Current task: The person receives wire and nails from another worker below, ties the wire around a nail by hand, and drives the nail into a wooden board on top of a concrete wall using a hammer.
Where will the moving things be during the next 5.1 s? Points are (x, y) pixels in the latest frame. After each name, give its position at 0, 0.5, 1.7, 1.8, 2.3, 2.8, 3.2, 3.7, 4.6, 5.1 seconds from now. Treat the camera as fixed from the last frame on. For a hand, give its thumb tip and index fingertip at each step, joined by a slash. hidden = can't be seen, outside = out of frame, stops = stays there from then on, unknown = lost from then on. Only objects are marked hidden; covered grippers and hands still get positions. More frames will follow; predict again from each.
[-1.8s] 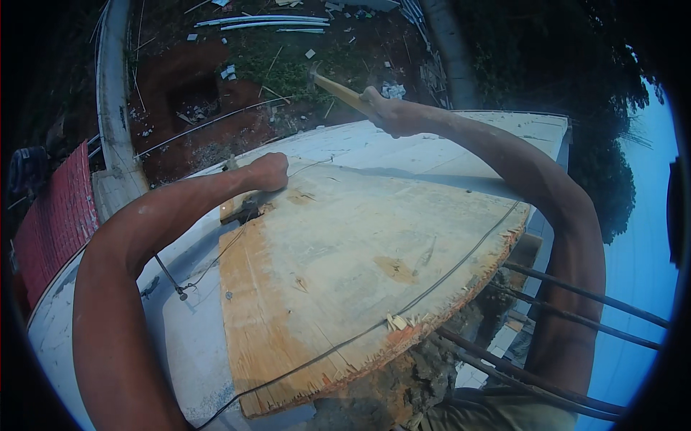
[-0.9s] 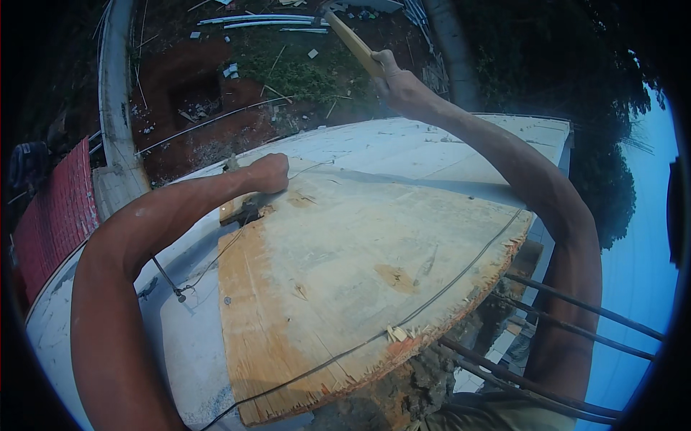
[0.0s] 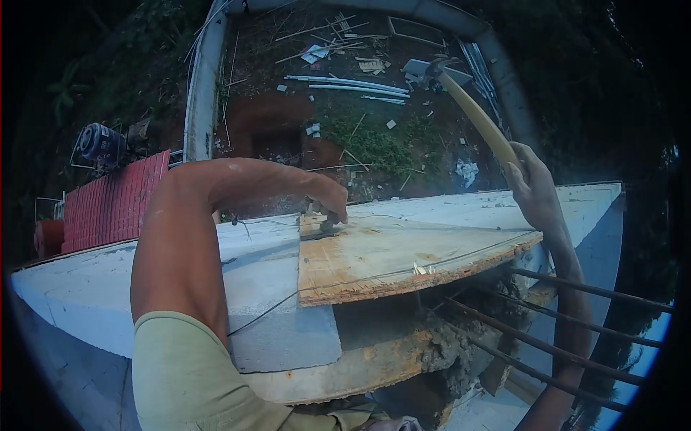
wooden-handled claw hammer: (475, 113) (460, 112) (558, 173) (555, 172) (576, 174) (574, 174) (590, 172) (598, 179) hidden hidden
long steel nail: (239, 250) (239, 250) (239, 250) (239, 250) (239, 250) (236, 240) (235, 235) (233, 230) (226, 212) (255, 189)
left hand: (346, 221)/(330, 217) (265, 226)/(256, 223) (257, 187)/(254, 187) (266, 187)/(264, 187) (288, 221)/(284, 221) (231, 245)/(230, 240) (236, 185)/(240, 181) (237, 221)/(237, 222) (234, 200)/(234, 204) (258, 189)/(265, 196)
right hand: (509, 163)/(510, 144) (497, 141)/(495, 127) (570, 212)/(563, 206) (575, 215)/(570, 207) (587, 226)/(585, 216) (583, 222)/(582, 213) (597, 225)/(594, 218) (600, 229)/(589, 233) outside/(589, 414) (229, 313)/(360, 209)

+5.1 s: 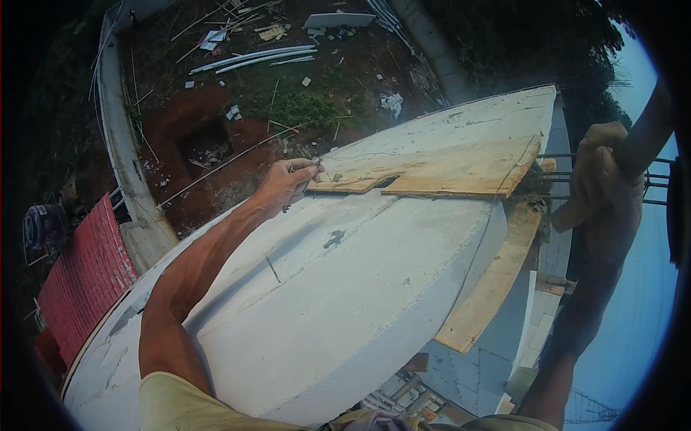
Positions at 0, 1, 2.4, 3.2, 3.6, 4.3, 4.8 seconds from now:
wooden-handled claw hammer: (646, 135) (340, 91) (349, 64) (343, 79) (347, 82) (352, 78) (333, 88)
long steel nail: (317, 164) (361, 151) (344, 119) (343, 122) stops
thin tie wire: (351, 157) (380, 144) (363, 109) (364, 126) (348, 119) (356, 112) (350, 123)
left hand: (317, 163)/(321, 169) (354, 143)/(352, 142) (337, 99)/(338, 106) (341, 110)/(336, 108) (337, 111)/(334, 111) (337, 110)/(339, 108) (320, 100)/(325, 102)
right hand: (604, 150)/(582, 139) (366, 120)/(362, 123) (356, 92)/(360, 95) (348, 103)/(344, 105) (348, 108)/(344, 111) (353, 103)/(360, 107) (343, 112)/(349, 112)

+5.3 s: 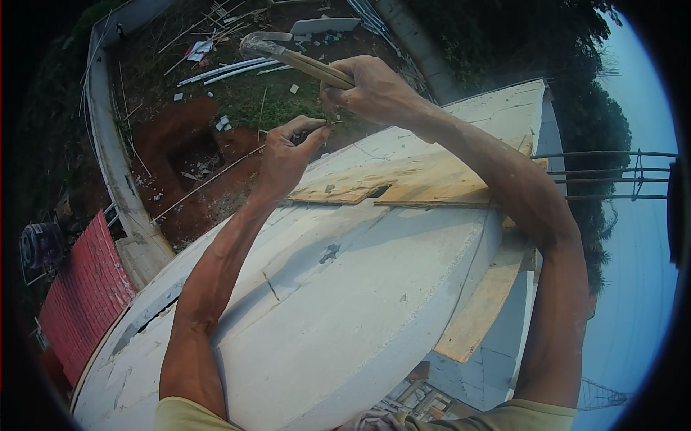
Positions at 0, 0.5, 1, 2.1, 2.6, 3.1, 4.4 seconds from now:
wooden-handled claw hammer: (311, 68) (324, 86) (310, 88) (300, 106) (301, 94) (309, 79) (357, 115)
long steel nail: (333, 123) (326, 133) (326, 136) hidden hidden hidden hidden
thin tie wire: (355, 145) (364, 146) (358, 150) (365, 150) (370, 149) (372, 150) (362, 154)
left hand: (329, 129)/(329, 127) (319, 117)/(321, 115) (290, 112)/(284, 115) (334, 129)/(337, 131) (347, 136)/(346, 133) (350, 153)/(348, 150) (322, 128)/(328, 133)
right hand: (327, 94)/(332, 94) (350, 99)/(349, 92) (324, 105)/(329, 101) (334, 122)/(336, 118) (334, 110)/(336, 108) (336, 97)/(342, 93) (390, 125)/(392, 122)

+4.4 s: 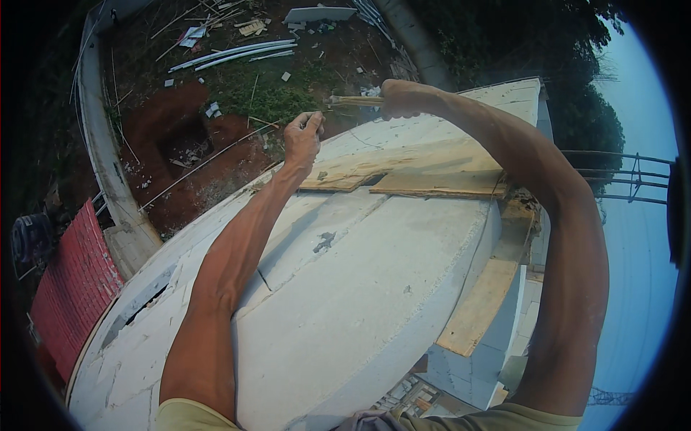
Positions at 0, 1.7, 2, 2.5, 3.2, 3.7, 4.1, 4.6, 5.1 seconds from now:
wooden-handled claw hammer: (358, 101) (302, 77) (292, 87) (287, 116) (285, 101) (304, 100) (292, 147) (269, 175) (283, 184)
long steel nail: hidden (329, 122) (327, 126) (322, 145) (297, 150) (275, 210) (278, 210) (269, 218) (278, 214)
thin tie wire: (362, 141) (360, 141) (358, 143) (347, 154) (336, 152) (309, 191) hidden hidden hidden
left hand: (322, 112)/(328, 119) (318, 136)/(320, 125) (322, 130)/(322, 130) (317, 142)/(320, 149) (306, 151)/(304, 146) (279, 197)/(276, 199) (279, 200)/(274, 203) (274, 201)/(269, 205) (280, 203)/(273, 205)
right hand: (392, 113)/(394, 110) (330, 107)/(335, 104) (330, 114)/(332, 107) (334, 129)/(339, 124) (318, 122)/(318, 117) (316, 109)/(320, 111) (308, 155)/(311, 158) (289, 181)/(294, 186) (288, 188)/(296, 194)

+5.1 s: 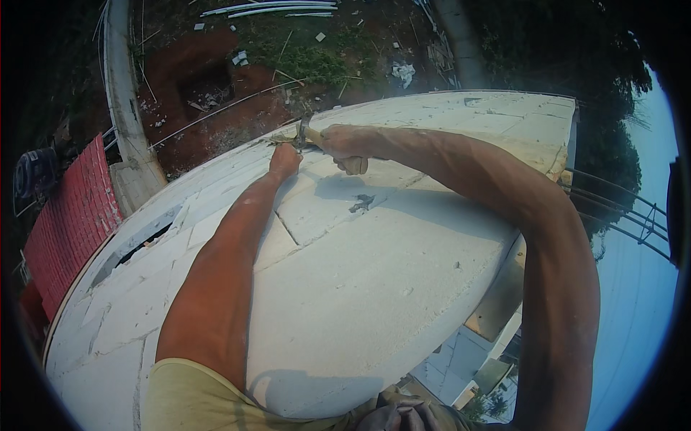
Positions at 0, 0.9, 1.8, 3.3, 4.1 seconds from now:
wooden-handled claw hammer: (316, 138) (326, 63) (328, 107) (325, 159) (315, 113)
left hand: (301, 158)/(293, 160) (288, 154)/(278, 158) outside/(122, 414) outside/(122, 408) outside/(124, 412)
right hand: (321, 143)/(327, 151) (330, 86)/(339, 73) (334, 115)/(335, 114) (330, 139)/(333, 140) (326, 116)/(330, 103)

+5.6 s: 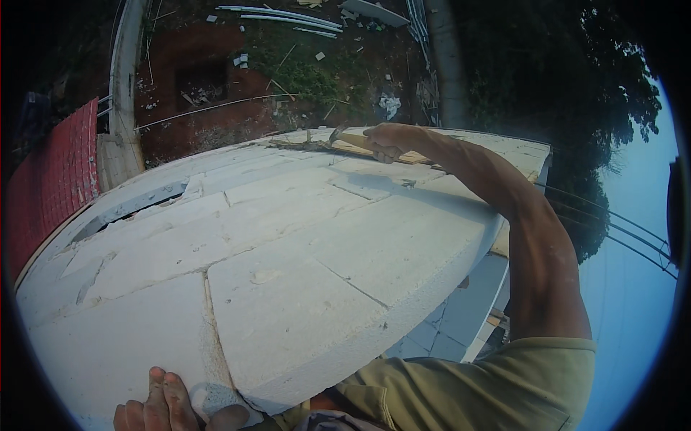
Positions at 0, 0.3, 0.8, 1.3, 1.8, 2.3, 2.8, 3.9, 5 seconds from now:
wooden-handled claw hammer: (357, 141) (352, 153) (346, 150) (345, 142) (346, 125) (371, 120) (361, 134) (351, 73) (580, 274)
left hand: (203, 398)/(148, 369) (202, 396)/(147, 367) (201, 394)/(148, 366) (200, 391)/(148, 362) (198, 390)/(146, 362) (199, 385)/(148, 358) (200, 370)/(151, 342) unknown
right hand: (365, 134)/(360, 137) (367, 134)/(362, 134) (358, 140)/(354, 143) (364, 138)/(357, 139) (369, 128)/(359, 127) (386, 126)/(379, 124) (370, 133)/(369, 137) (393, 81)/(389, 74) (548, 276)/(541, 274)

